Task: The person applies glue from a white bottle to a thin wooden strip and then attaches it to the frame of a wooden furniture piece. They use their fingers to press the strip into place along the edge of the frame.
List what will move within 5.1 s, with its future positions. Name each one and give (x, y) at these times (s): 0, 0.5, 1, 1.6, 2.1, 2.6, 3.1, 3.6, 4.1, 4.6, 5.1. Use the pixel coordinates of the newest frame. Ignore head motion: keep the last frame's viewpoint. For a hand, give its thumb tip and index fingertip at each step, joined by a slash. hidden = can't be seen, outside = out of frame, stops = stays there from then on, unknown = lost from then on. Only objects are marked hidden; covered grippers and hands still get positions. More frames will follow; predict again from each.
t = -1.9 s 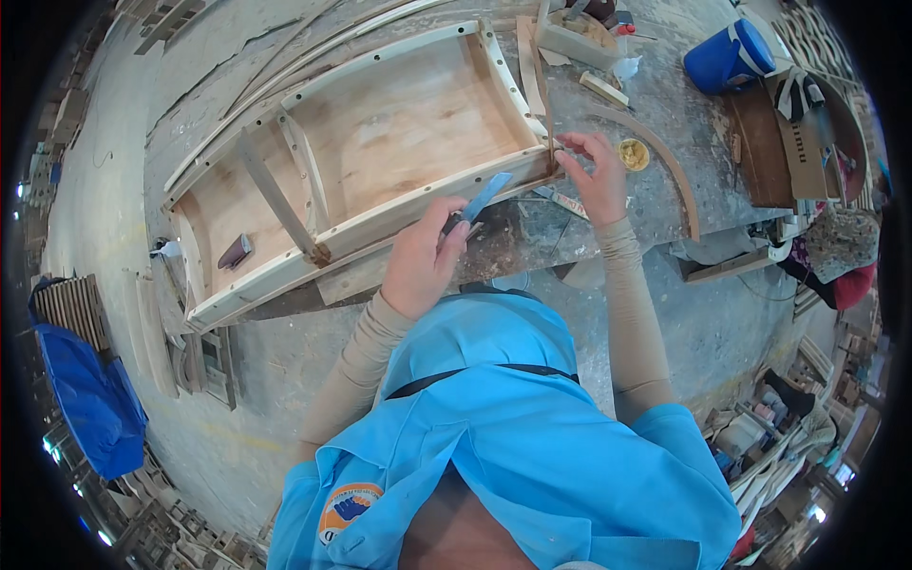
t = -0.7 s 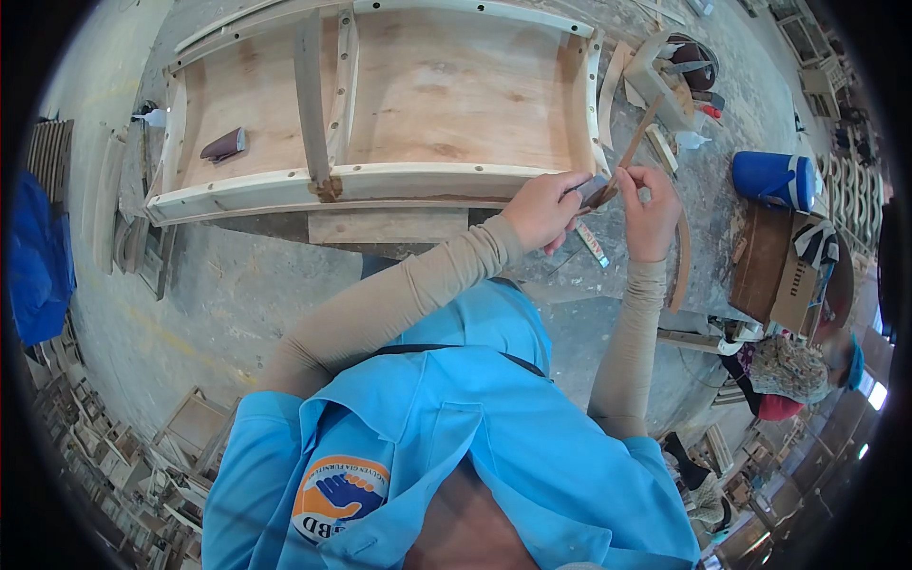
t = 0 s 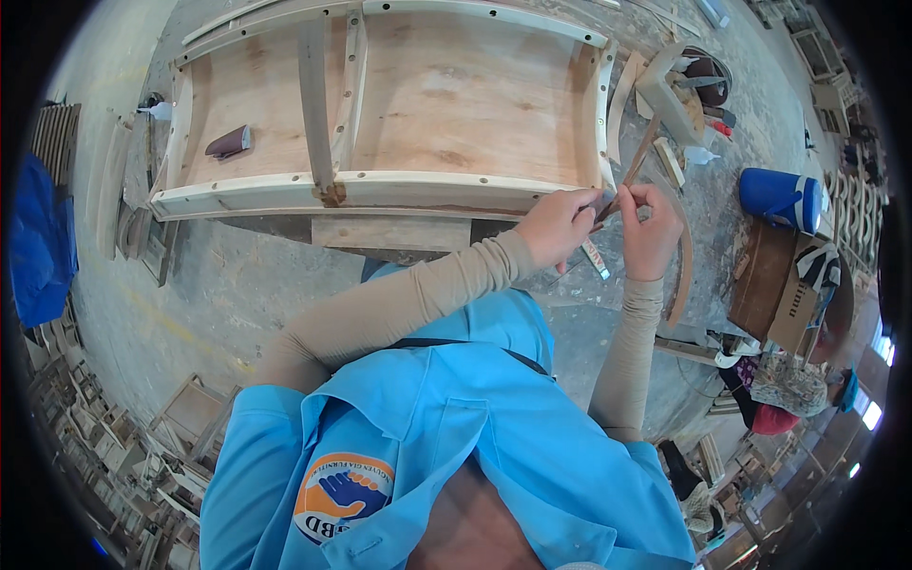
knife with steel blade: (600, 202) (604, 199) (602, 203) (606, 198) (612, 197) (605, 196) (605, 197) (583, 185) (567, 191) (512, 154) (516, 142)
thin wooden strip: (641, 154) (638, 153) (638, 160) (639, 158) (653, 166) (651, 161) (645, 184) (646, 211) (652, 208) (662, 194) (632, 175)
left hand: (592, 211)/(604, 193) (597, 209)/(610, 192) (588, 215)/(603, 195) (599, 211)/(609, 195) (606, 203)/(617, 195) (597, 205)/(605, 189) (594, 207)/(605, 189) (570, 202)/(585, 175) (554, 207)/(568, 177) (501, 179)/(510, 144) (519, 194)/(537, 172)
right hand: (622, 190)/(630, 195) (625, 188)/(633, 195) (623, 192)/(631, 197) (624, 193)/(632, 196) (629, 191)/(631, 197) (623, 187)/(624, 196) (624, 195)/(625, 203) (624, 208)/(627, 209) (620, 204)/(626, 204) (609, 230)/(630, 211) (572, 233)/(599, 204)

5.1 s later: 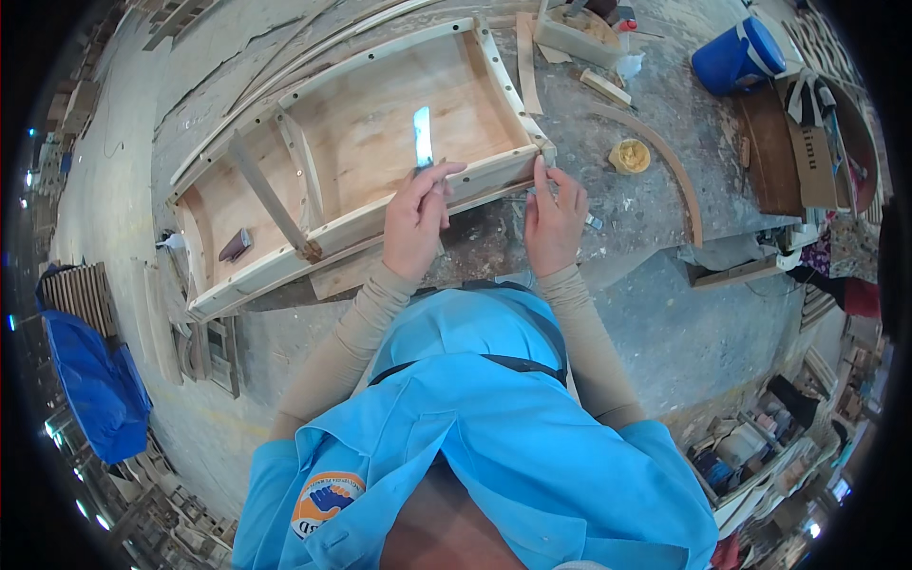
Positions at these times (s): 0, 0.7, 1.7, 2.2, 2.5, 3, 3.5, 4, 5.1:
knife with steel blade: (423, 145) (509, 104) (516, 161) (498, 173) (516, 178) (538, 162) stops
thin wooden strip: (555, 117) (501, 119) (479, 192) (561, 160) (564, 189) stops
left hand: (448, 186)/(456, 160) (523, 145)/(514, 143) (520, 216)/(517, 210) (492, 208)/(490, 160) (511, 208)/(511, 162) (535, 199)/(532, 153) (536, 192)/(535, 145) (538, 191)/(537, 147) (540, 200)/(538, 158)
right hand: (535, 199)/(540, 160) (529, 215)/(545, 172) (535, 228)/(532, 213) (589, 202)/(593, 185) (586, 170)/(584, 148) (581, 155)/(579, 139) (593, 150)/(584, 131) (559, 93)/(544, 79) (486, 25)/outside

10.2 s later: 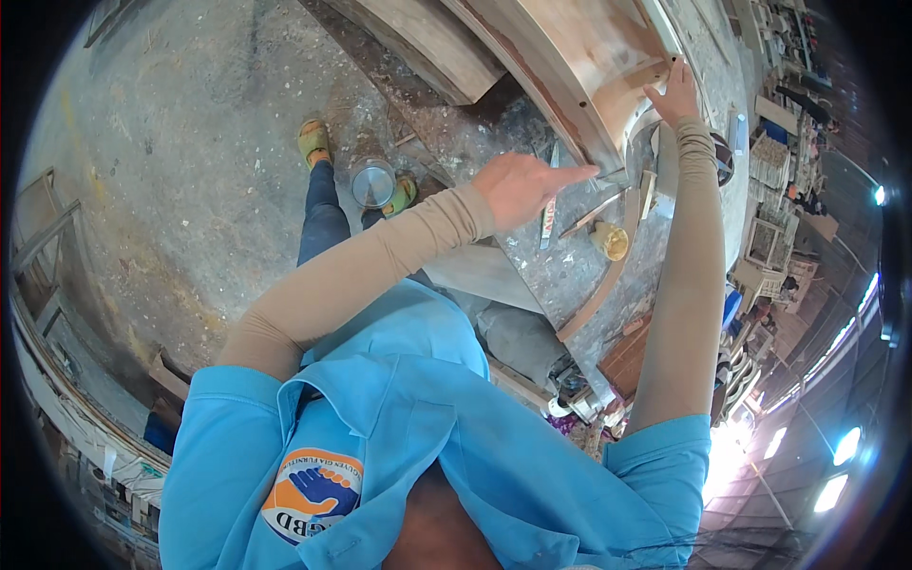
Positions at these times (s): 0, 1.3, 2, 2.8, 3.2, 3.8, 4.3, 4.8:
knife with steel blade: (606, 177) (574, 169) (598, 164) (597, 168) (594, 171) (566, 169) (566, 161) (564, 160)
left hand: (547, 193)/(592, 171) (542, 189)/(575, 159) (568, 176)/(606, 155) (556, 180)/(598, 160) (549, 181)/(594, 166) (535, 182)/(571, 157) (530, 180)/(564, 153) (536, 178)/(570, 150)
right hand: (644, 84)/(678, 54) (623, 163)/(622, 149) (622, 192)/(625, 183) (623, 195)/(629, 184) (623, 186)/(629, 173) (620, 159)/(629, 158) (626, 166)/(625, 157) (580, 226)/(581, 219)

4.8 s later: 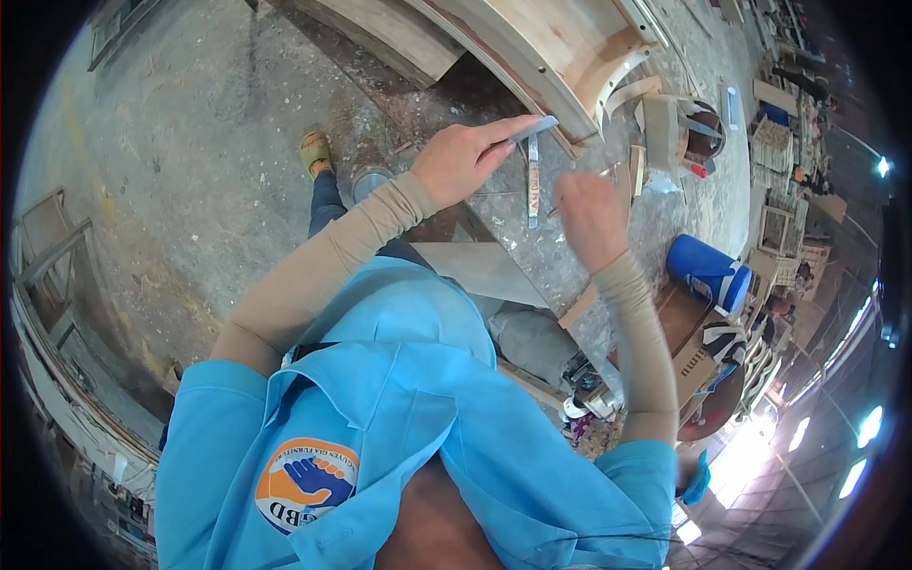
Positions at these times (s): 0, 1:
knife with steel blade: (533, 128) (570, 135)
left hand: (508, 149)/(537, 117) (544, 155)/(572, 126)

